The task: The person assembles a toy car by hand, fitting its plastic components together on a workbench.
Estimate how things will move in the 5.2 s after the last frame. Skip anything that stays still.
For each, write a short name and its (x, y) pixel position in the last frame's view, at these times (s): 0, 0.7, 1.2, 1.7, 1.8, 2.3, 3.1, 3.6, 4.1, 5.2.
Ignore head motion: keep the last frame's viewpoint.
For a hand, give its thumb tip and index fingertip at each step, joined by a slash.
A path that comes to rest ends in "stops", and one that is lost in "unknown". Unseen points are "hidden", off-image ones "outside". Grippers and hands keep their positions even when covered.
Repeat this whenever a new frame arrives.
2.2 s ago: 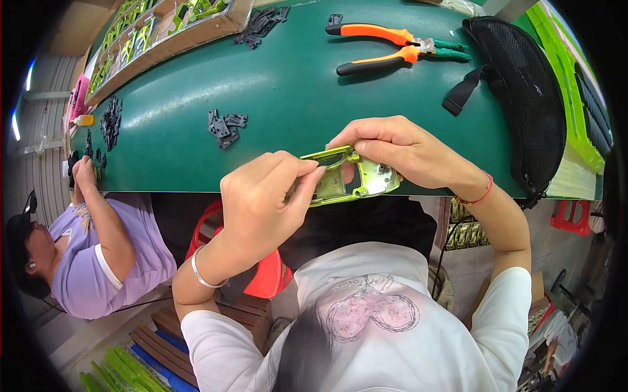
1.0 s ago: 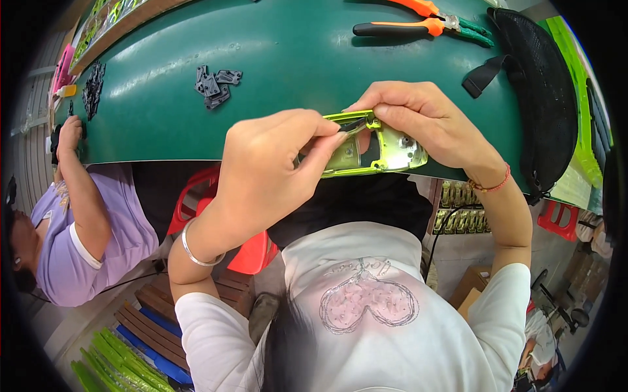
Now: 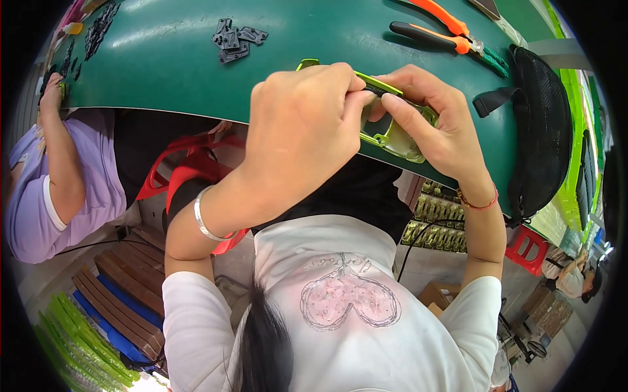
green toy car body shell: (378, 116) (382, 130) (373, 151) (378, 169) (378, 163) (376, 164) (452, 146) (442, 144) (369, 271) (386, 225)
small black plastic door panel: (373, 90) (372, 102) hidden hidden hidden hidden (401, 89) (395, 146) (386, 199) hidden
left hand: (354, 92)/(349, 89) (348, 91)/(343, 88) (352, 117)/(362, 111) (353, 132)/(369, 126) (356, 135)/(370, 126) (354, 132)/(370, 124) (378, 140)/(383, 133) (390, 143)/(389, 154) (376, 215)/(366, 206) (368, 203)/(371, 194)
right hand: (387, 101)/(378, 96) (389, 114)/(390, 107) (390, 136)/(391, 127) (398, 153)/(399, 148) (407, 152)/(406, 144) (396, 147)/(400, 132) (433, 142)/(394, 110) (446, 125)/(375, 110) (386, 229)/(398, 227) (376, 214)/(362, 214)

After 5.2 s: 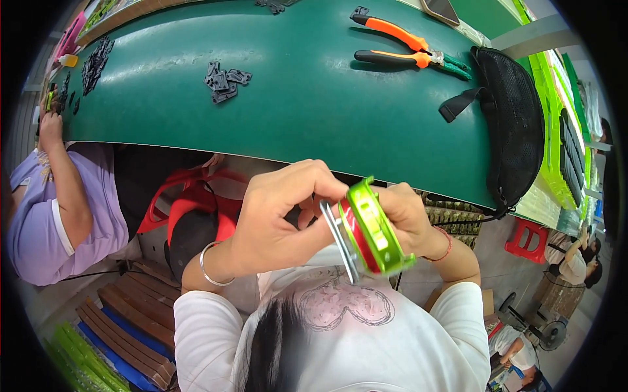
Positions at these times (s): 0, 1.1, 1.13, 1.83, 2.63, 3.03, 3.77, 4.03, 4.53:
green toy car body shell: (367, 230) (408, 170) (399, 169) outside outside outside outside outside hidden
green toy car body shell: hidden hidden hidden hidden hidden (319, 98) (342, 126) (340, 137) (341, 140)
small black plastic door panel: hidden hidden hidden hidden hidden hidden (243, 75) (288, 97) (341, 145)
left hand: (345, 211)/(345, 202) (359, 212)/(348, 123) (369, 237)/(340, 93) outside unknown
right hand: (355, 220)/(343, 222) (375, 176)/(350, 192) (371, 179)/(345, 186) (331, 112)/(317, 107) (328, 116)/(313, 113) (327, 141)/(326, 101) (366, 161)/(367, 137) (371, 161)/(371, 145) (371, 158)/(372, 150)

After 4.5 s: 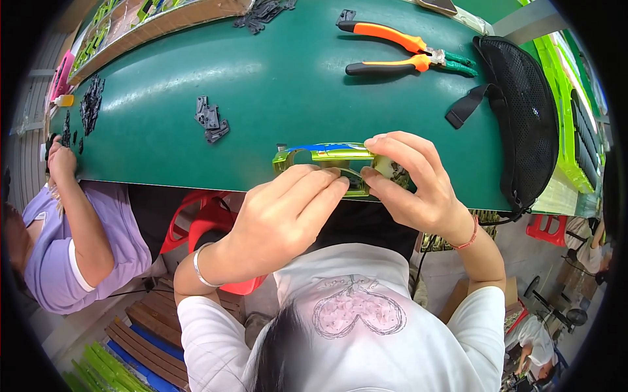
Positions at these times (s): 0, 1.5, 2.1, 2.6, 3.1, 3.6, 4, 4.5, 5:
green toy car body shell: (343, 167) (346, 170) (352, 158) (357, 163) (355, 158) (356, 154) (364, 155) (345, 220) (349, 215)
small black plastic door panel: (343, 173) (354, 185) (356, 179) hidden hidden hidden hidden hidden hidden
left hand: (321, 202)/(337, 179) (329, 215)/(352, 193) (338, 186)/(335, 171) (352, 191)/(355, 179) (339, 191)/(336, 172) (343, 189)/(340, 178) (347, 186)/(352, 171) (351, 150)/(357, 130) (359, 188)/(374, 172)
right hand: (377, 179)/(377, 173) (380, 189)/(375, 178) (378, 188)/(373, 172) (377, 192)/(374, 179) (371, 187)/(369, 175) (381, 184)/(377, 174) (376, 182)/(374, 172) (397, 195)/(359, 218) (366, 223)/(341, 216)

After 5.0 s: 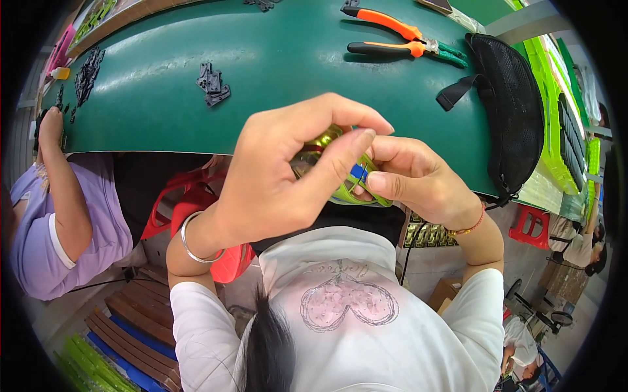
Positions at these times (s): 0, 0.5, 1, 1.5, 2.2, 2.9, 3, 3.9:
green toy car body shell: (348, 171) (354, 130) (346, 126) (342, 129) (343, 130) (358, 129) (359, 130) (369, 135)
small black plastic door panel: (351, 4) (351, 4) (350, 6) (325, 5) (350, 65) (358, 112) (358, 112) (366, 114)
left hand: (361, 139)/(375, 128) (296, 67)/(294, 49) (340, 1)/outside (312, 10)/(324, 1) (316, 81)/(318, 70) (337, 122)/(329, 117) (336, 121)/(329, 117) (343, 118)/(347, 121)
right hand: (364, 181)/(338, 177) (374, 164)/(369, 153) (367, 140)/(363, 116) (370, 113)/(363, 101) (384, 116)/(370, 107) (375, 109)/(369, 102) (375, 109)/(369, 102) (382, 113)/(380, 109)

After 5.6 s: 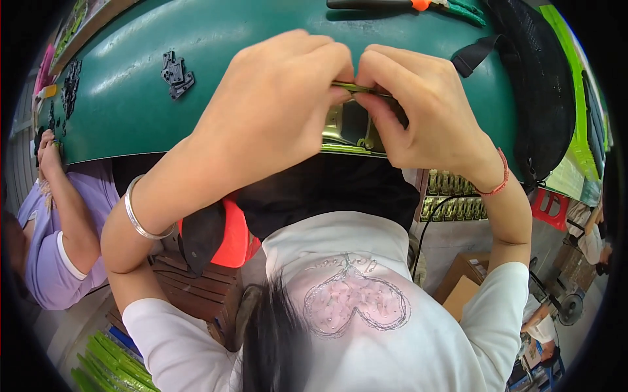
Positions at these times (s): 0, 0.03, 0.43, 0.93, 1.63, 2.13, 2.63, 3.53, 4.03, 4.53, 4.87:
green toy car body shell: (351, 120) (350, 119) (346, 138) (328, 139) (364, 240) (367, 268) (450, 169) (319, 217) (103, 34) (97, 1) outside
small black plastic door panel: hidden hidden hidden hidden (350, 134) (367, 172) (358, 173) (333, 148) hidden hidden hidden
left hand: (325, 87)/(336, 76) (323, 91)/(332, 78) (319, 105)/(328, 96) (299, 111)/(294, 106) (325, 150)/(319, 134) (339, 177)/(333, 170) (318, 173)/(328, 171) (262, 221)/(273, 200) (126, 89)/(101, 78) (88, 30)/(93, 12) (99, 24)/(103, 3)
right hand: (367, 100)/(370, 88) (368, 100)/(371, 88) (361, 113)/(354, 103) (347, 113)/(366, 108) (342, 163)/(360, 165) (353, 193)/(359, 191) (364, 196)/(354, 226) (314, 177)/(323, 177) outside/(271, 37) (319, 85)/(301, 86) (322, 84)/(303, 85)

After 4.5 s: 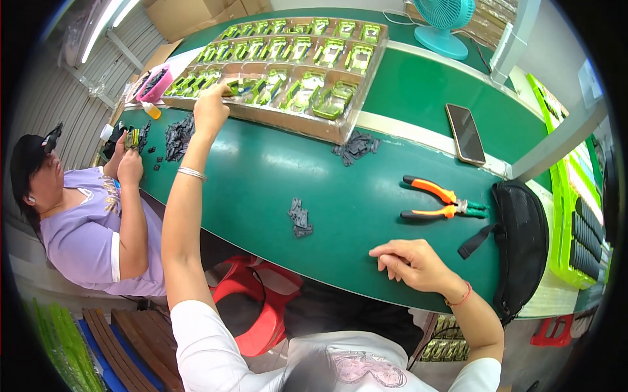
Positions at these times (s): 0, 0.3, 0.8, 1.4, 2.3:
left hand: (220, 102)/(229, 88) (228, 103)/(237, 85) (242, 89)/(240, 91) (249, 93)/(247, 94) (320, 226)/(296, 172)

